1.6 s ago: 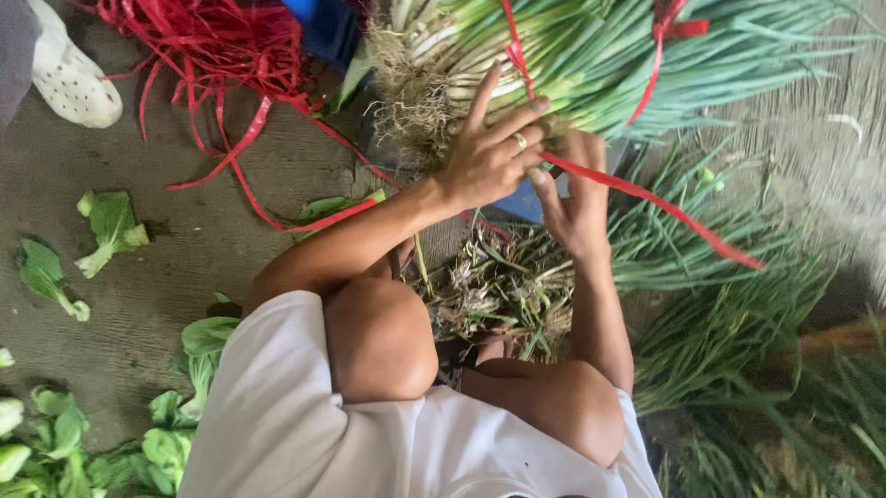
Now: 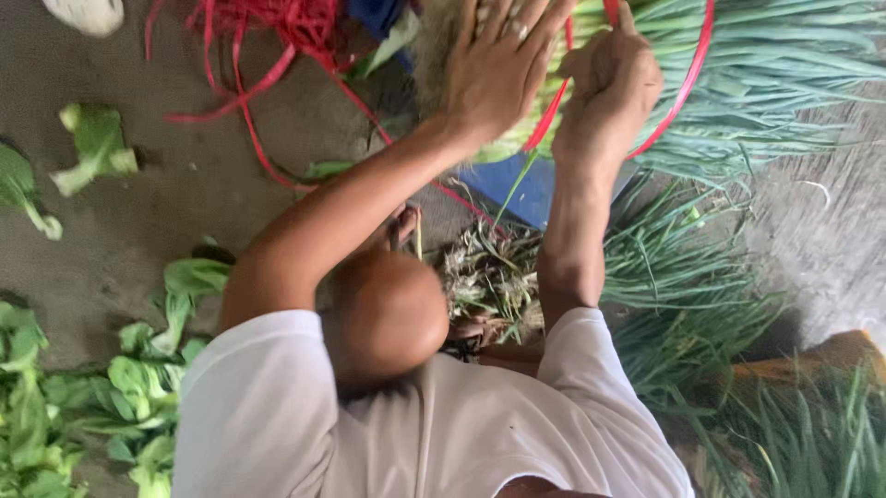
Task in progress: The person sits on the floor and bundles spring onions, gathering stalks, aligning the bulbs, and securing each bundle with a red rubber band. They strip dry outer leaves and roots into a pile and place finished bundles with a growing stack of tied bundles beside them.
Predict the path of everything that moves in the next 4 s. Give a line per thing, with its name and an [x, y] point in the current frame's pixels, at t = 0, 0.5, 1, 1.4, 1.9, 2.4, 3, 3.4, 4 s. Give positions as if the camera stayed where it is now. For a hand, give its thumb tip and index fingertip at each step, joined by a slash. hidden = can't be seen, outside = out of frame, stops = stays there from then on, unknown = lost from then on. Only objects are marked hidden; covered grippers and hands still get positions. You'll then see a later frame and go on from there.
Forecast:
large tied bundle of spring onions: [651, 69] [617, 113] [587, 136] [551, 159] [544, 143] [570, 128] [574, 135] [572, 133] [574, 143]
red plastic bundle tie: [613, 21] [584, 101] [604, 166] [624, 217] [551, 194] [485, 164] [512, 170] [509, 194] [504, 241]
right hand: [638, 35]/[602, 58] [607, 136]/[586, 177] [601, 218]/[572, 242] [620, 239]/[588, 245] [514, 202]/[530, 206] [450, 185]/[472, 182] [452, 199]/[466, 200] [450, 205]/[464, 200] [473, 232]/[487, 218]

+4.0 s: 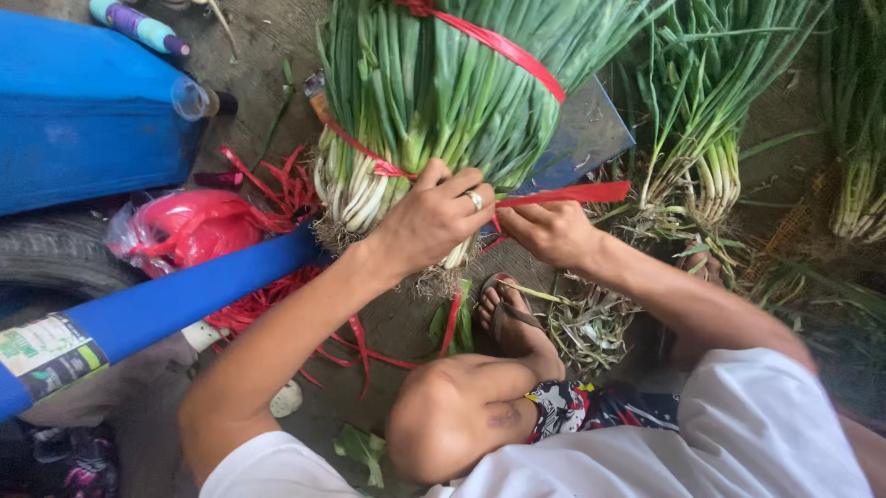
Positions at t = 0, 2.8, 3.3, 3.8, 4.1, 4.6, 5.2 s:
long red plastic strap: [471, 240] [471, 240] [471, 240] [471, 240] [508, 229] [610, 284] [703, 262]
left hand: [475, 220]/[481, 210] outside outside [428, 293]/[414, 283] [450, 290]/[440, 277] [574, 290]/[577, 283] [384, 290]/[377, 305]
right hand: [512, 228]/[500, 210] outside [683, 13]/[681, 29] [699, 243]/[663, 244] [752, 399]/[740, 370] [662, 310]/[651, 294] [771, 193]/[751, 173]

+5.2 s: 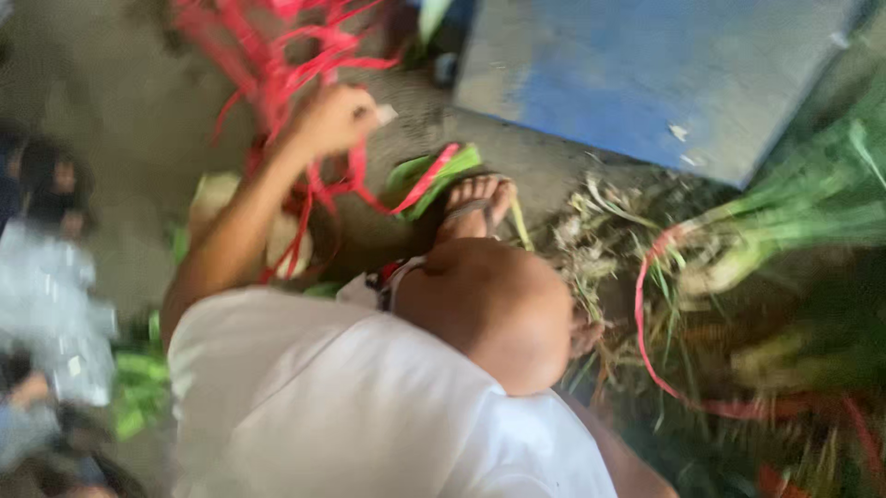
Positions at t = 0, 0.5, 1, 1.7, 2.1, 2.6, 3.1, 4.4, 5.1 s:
long red plastic strap: [644, 332] [602, 311] [610, 316] [580, 324] [573, 325] [637, 305] [595, 339] [568, 327] [581, 349]
left hand: [387, 117]/[365, 124] [550, 248]/[542, 254] [605, 300]/[598, 295] [622, 296]/[629, 298] [654, 291]/[642, 289] [625, 325]/[641, 324] [624, 316]/[643, 316] [603, 281]/[605, 279] [607, 272]/[621, 273]
right hand: [745, 336]/[748, 312] [689, 427]/[685, 412] [673, 364]/[665, 356] [630, 314]/[622, 308] [629, 334]/[645, 324] [650, 331]/[648, 301] [609, 313]/[616, 312] [608, 300]/[614, 295] [621, 308]/[634, 304]

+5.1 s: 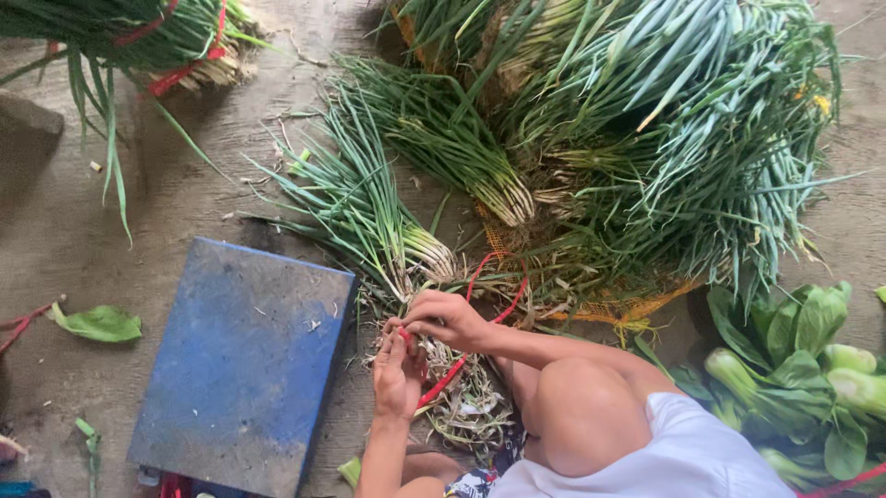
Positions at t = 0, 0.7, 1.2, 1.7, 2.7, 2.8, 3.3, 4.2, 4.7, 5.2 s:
long red plastic strap: [471, 346] [465, 353] [437, 347] [303, 327] [307, 311] stops
long red plastic strap: hidden hidden hidden hidden outside [261, 492] [400, 317] [429, 324] [403, 355] [426, 385]
left hand: [397, 336]/[399, 323] [415, 342]/[414, 335] [426, 330]/[415, 315] [211, 432]/[219, 429] outside [284, 492]/outside [389, 361]/[396, 354] [422, 335]/[423, 329] [397, 330]/[400, 311] [425, 332]/[429, 319]
right hand: [412, 330]/[406, 321] [421, 329]/[422, 324] [426, 299]/[427, 295] [378, 252]/[375, 251] [309, 179]/[292, 176] [320, 227]/[300, 230] [400, 209]/[409, 229] [454, 297]/[448, 291] [427, 352]/[418, 336] [427, 324]/[423, 319]

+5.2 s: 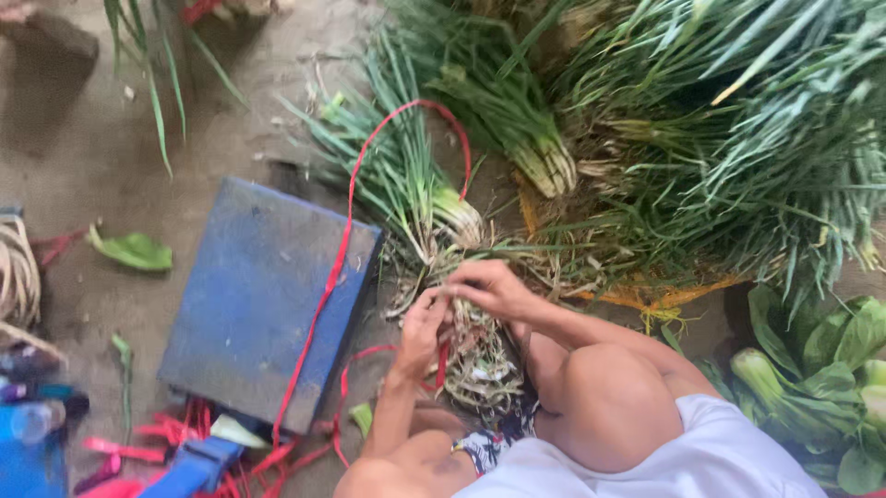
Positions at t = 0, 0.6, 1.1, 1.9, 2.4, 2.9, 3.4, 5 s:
long red plastic strap: [443, 353] [432, 271] [422, 283] [377, 360] [452, 324] [435, 316] [401, 320] [389, 303]
left hand: [447, 300]/[452, 287] [441, 290]/[445, 279] [454, 318]/[457, 304] [437, 326]/[434, 330] [447, 336]/[447, 323] [431, 323]/[438, 323] [435, 308]/[440, 307] [432, 293]/[445, 291]
right hand: [451, 293]/[447, 288] [459, 281]/[443, 287] [457, 333]/[452, 329] [456, 335]/[440, 322] [458, 333]/[450, 320] [446, 327]/[446, 314] [443, 309]/[443, 302] [440, 263]/[441, 266]

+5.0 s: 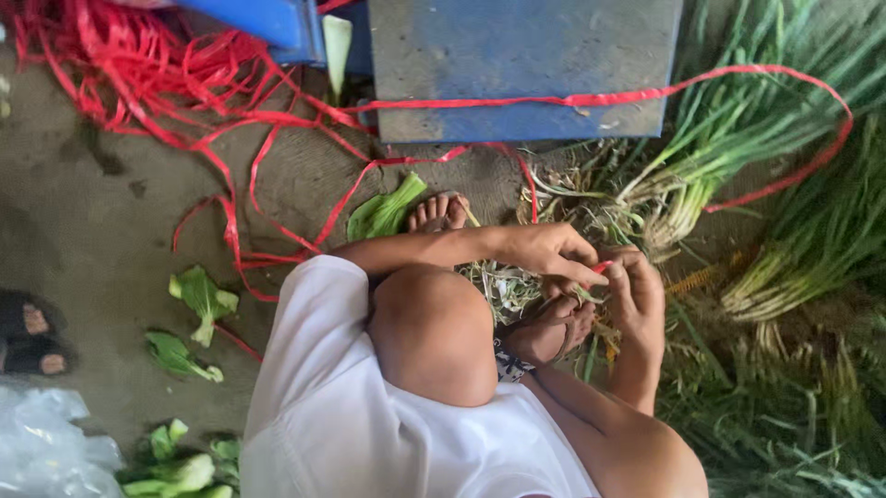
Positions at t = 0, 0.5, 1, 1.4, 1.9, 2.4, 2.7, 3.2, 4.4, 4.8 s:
long red plastic strap: [598, 267] outside [404, 126] [582, 146] stops
loose bunch of spring onions: [727, 125] [727, 125] [727, 125] [727, 125] [743, 332] [719, 288] [705, 265] stops
small handful of spring onions: hidden hidden hidden hidden hidden hidden [700, 300] [661, 280] [651, 270] [655, 244]
left hand: [593, 279]/[590, 283] outside [281, 28]/outside [576, 187]/[610, 145] [582, 154]/[609, 105] [585, 149]/[607, 100] [581, 166]/[597, 121] [589, 312]/[600, 296] [571, 277]/[580, 281] [570, 264]/[576, 277]

